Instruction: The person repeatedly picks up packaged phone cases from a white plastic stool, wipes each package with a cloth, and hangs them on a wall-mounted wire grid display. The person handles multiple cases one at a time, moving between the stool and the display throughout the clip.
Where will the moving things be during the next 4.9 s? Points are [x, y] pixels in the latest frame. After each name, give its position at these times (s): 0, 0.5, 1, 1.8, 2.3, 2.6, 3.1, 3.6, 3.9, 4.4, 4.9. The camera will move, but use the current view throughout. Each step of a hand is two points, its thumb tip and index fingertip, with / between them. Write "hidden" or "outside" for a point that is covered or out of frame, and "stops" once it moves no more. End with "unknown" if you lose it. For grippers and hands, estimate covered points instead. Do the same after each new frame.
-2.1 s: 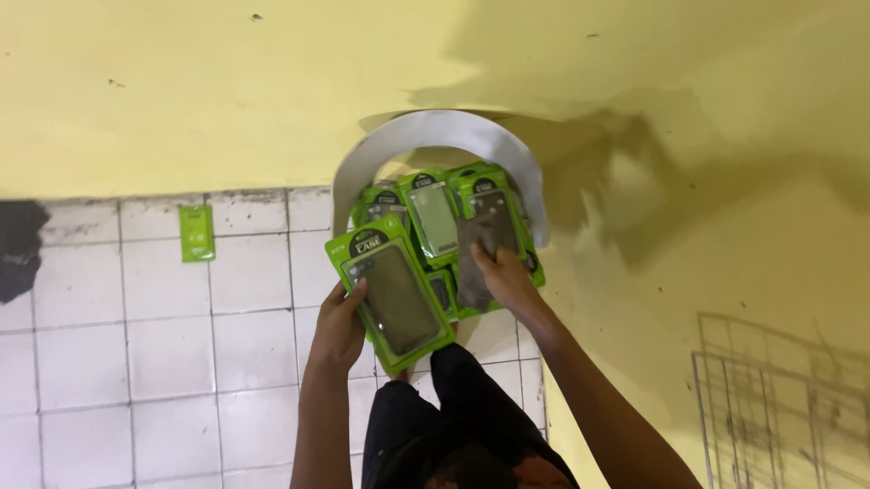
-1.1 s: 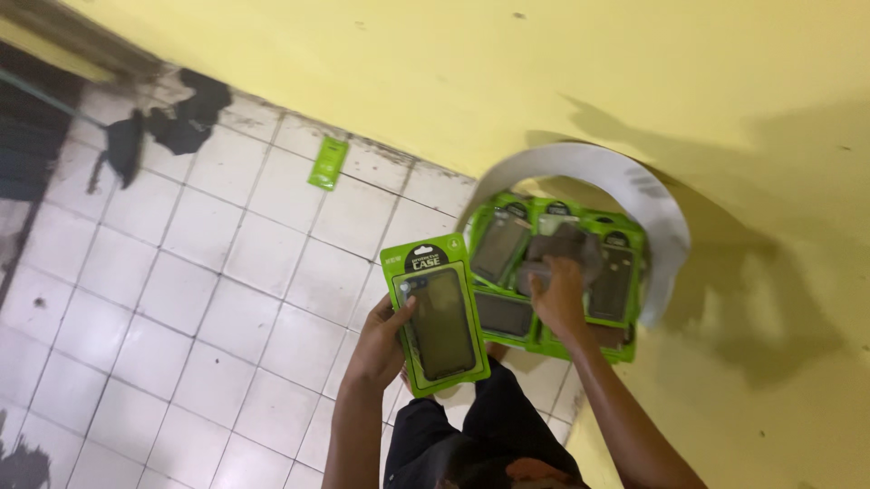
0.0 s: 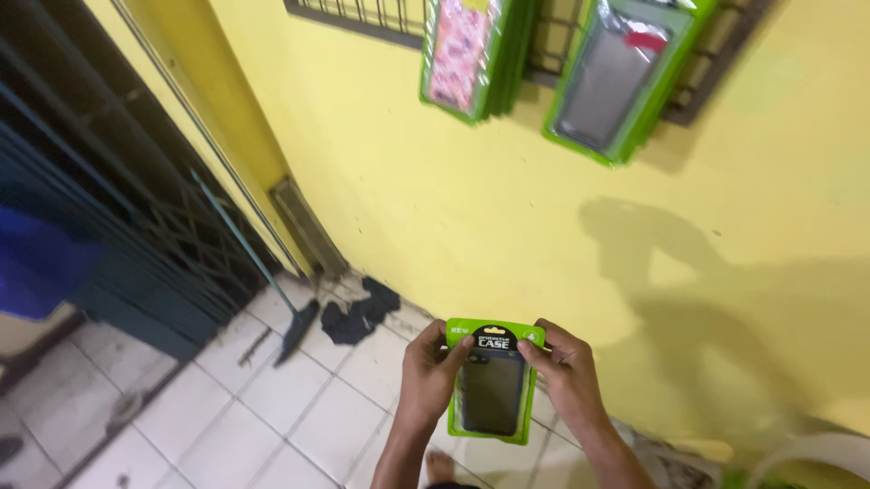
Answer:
blue-edged phone case in green package: [492, 380] [468, 172] [486, 42] [482, 19] [449, 36] [449, 36] hidden hidden hidden hidden hidden
left hand: [469, 340]/[470, 341] [455, 115]/[449, 74] outside outside [467, 88]/[489, 50] [584, 253]/[614, 236] [709, 451]/[724, 447] outside outside outside outside
right hand: [520, 342]/[520, 352] [524, 125]/[567, 88] outside outside [560, 111]/[578, 79] [684, 321]/[716, 306] outside outside outside outside outside

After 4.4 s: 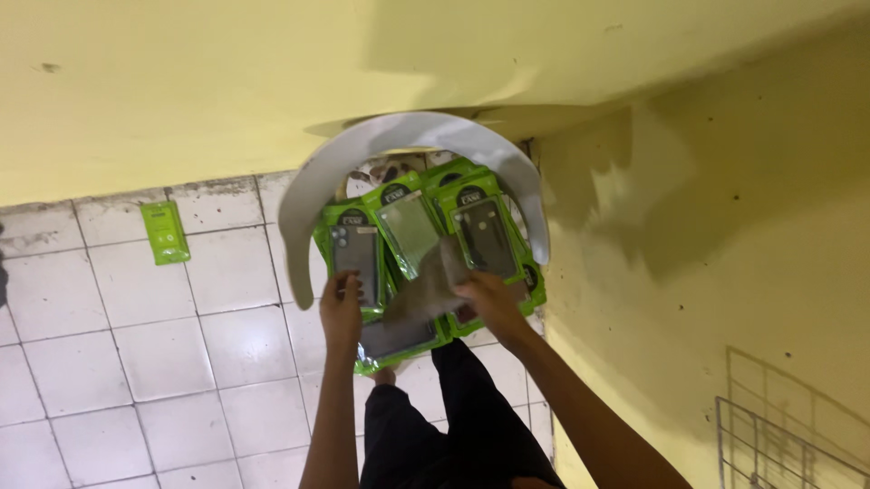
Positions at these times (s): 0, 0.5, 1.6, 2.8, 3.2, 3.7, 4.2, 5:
gray wiping cloth: [430, 288] [599, 321] outside outside [416, 397] outside outside [406, 303]
black phone case in green package: [483, 234] [483, 234] [381, 472] outside [323, 486] [238, 465] [324, 469] [357, 373]
left hand: [353, 278]/[357, 272] [490, 254]/[451, 244] outside/[389, 417] outside/[328, 456] outside/[305, 487] outside/[213, 463] outside [340, 389]/[331, 377]
right hand: [461, 288]/[457, 288] [633, 313]/[608, 298] outside outside/[345, 469] [445, 438]/[436, 363] outside outside [429, 292]/[426, 279]

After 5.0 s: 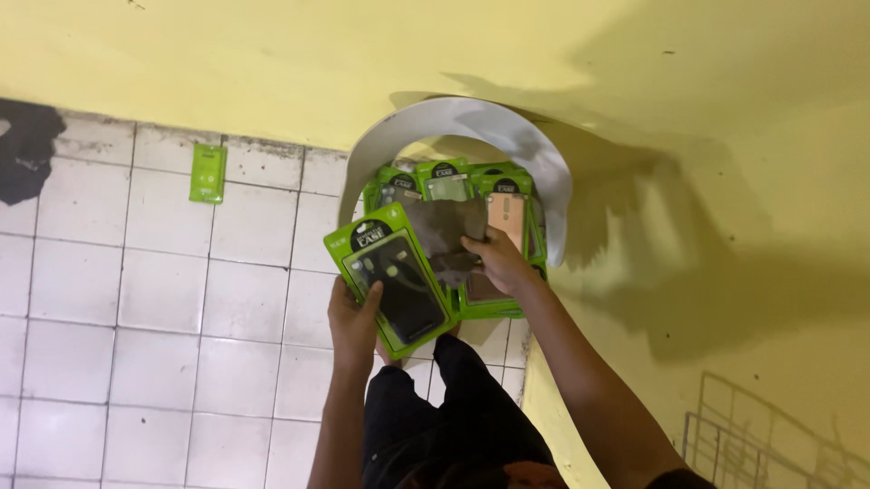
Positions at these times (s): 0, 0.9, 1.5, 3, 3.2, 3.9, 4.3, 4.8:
gray wiping cloth: [447, 238] [454, 227] [477, 222] stops
black phone case in green package: [390, 283] [397, 274] [215, 381] hidden hidden hidden hidden hidden
left hand: [379, 284]/[371, 275] [385, 274]/[378, 262] [200, 380]/[192, 354] unknown
right hand: [465, 239]/[461, 231] [471, 249]/[485, 231] [237, 303]/[242, 294] unknown

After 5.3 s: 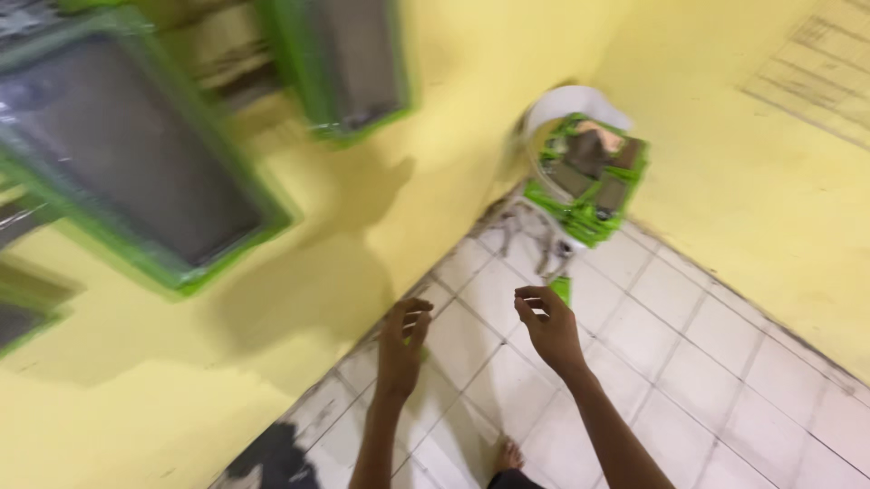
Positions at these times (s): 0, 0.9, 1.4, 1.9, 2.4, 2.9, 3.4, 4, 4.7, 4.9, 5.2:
gray wiping cloth: [587, 149] [587, 149] [587, 149] [591, 140] [641, 118] [713, 139] [711, 139] [676, 40] [727, 96] [722, 41] [727, 38]
pale green phone case in green package: [559, 120] [559, 120] [559, 120] [559, 120] [559, 120] [559, 120] [568, 113] [670, 68] [659, 66] [701, 67] [696, 73]
left hand: [424, 314]/[427, 306] [604, 139]/[597, 139] [585, 113]/[575, 115] [585, 143]/[576, 146] [635, 179]/[616, 167] [570, 123]/[548, 125] [571, 131]/[549, 133] [664, 96]/[638, 88] [649, 72]/[629, 72] [681, 75]/[649, 79] [673, 84]/[674, 75]
right hand: [518, 302]/[519, 294] [704, 155]/[701, 154] [612, 121]/[611, 107] [604, 132]/[593, 123] [654, 106]/[647, 115] [725, 122]/[712, 134] [725, 123]/[711, 138] [672, 71]/[667, 46] [724, 78]/[693, 91] [722, 44]/[687, 60] [725, 53]/[687, 62]

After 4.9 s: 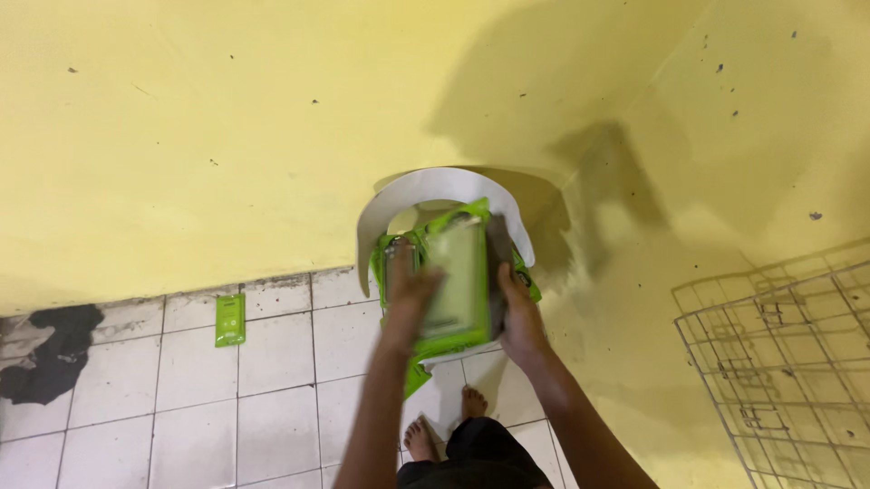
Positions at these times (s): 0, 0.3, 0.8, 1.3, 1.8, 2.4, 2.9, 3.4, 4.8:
gray wiping cloth: [499, 265] [450, 267] [416, 248] [402, 313] [468, 315] [448, 281] [444, 297] [473, 276] [473, 276]
pale green phone case in green package: [454, 278] [432, 284] [409, 295] [382, 267] [375, 277] [409, 275] [395, 281] [289, 362] outside
left hand: [437, 273]/[423, 252] [410, 278]/[443, 267] [393, 280]/[423, 254] [354, 257]/[383, 235] [372, 286]/[362, 278] [400, 283]/[397, 287] [386, 290]/[384, 291] [274, 368]/[281, 357] outside
right hand: [509, 268]/[486, 258] [454, 284]/[448, 262] [410, 277]/[419, 230] [399, 349]/[400, 295] [476, 299]/[474, 298] [440, 279]/[452, 260] [431, 288]/[440, 277] [308, 337]/[312, 331] outside

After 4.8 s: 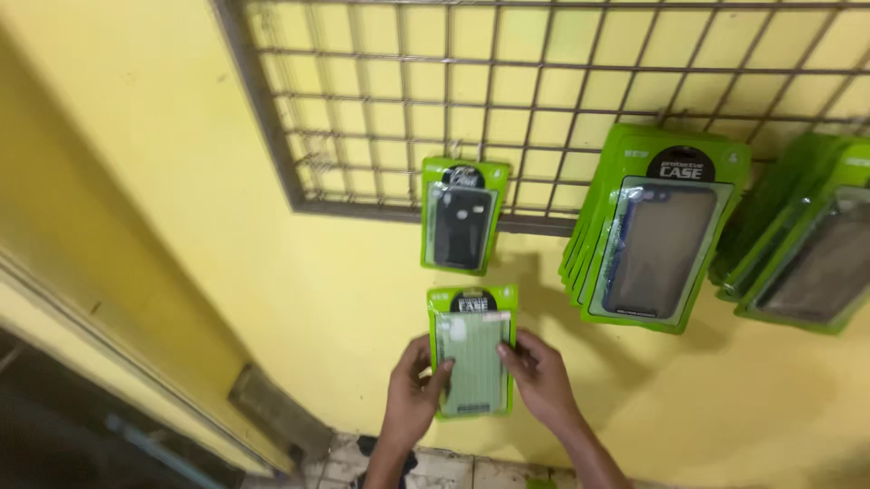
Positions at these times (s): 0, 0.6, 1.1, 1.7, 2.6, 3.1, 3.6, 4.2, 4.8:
pale green phone case in green package: [473, 353] [473, 206] [451, 201] [451, 201] hidden hidden hidden hidden hidden
left hand: [450, 360]/[445, 337] [455, 215]/[454, 194] [424, 230]/[403, 218] [588, 436]/[595, 439] outside outside outside outside outside
right hand: [500, 351]/[499, 350] [508, 210]/[508, 211] [490, 247]/[499, 241] outside outside outside outside outside outside

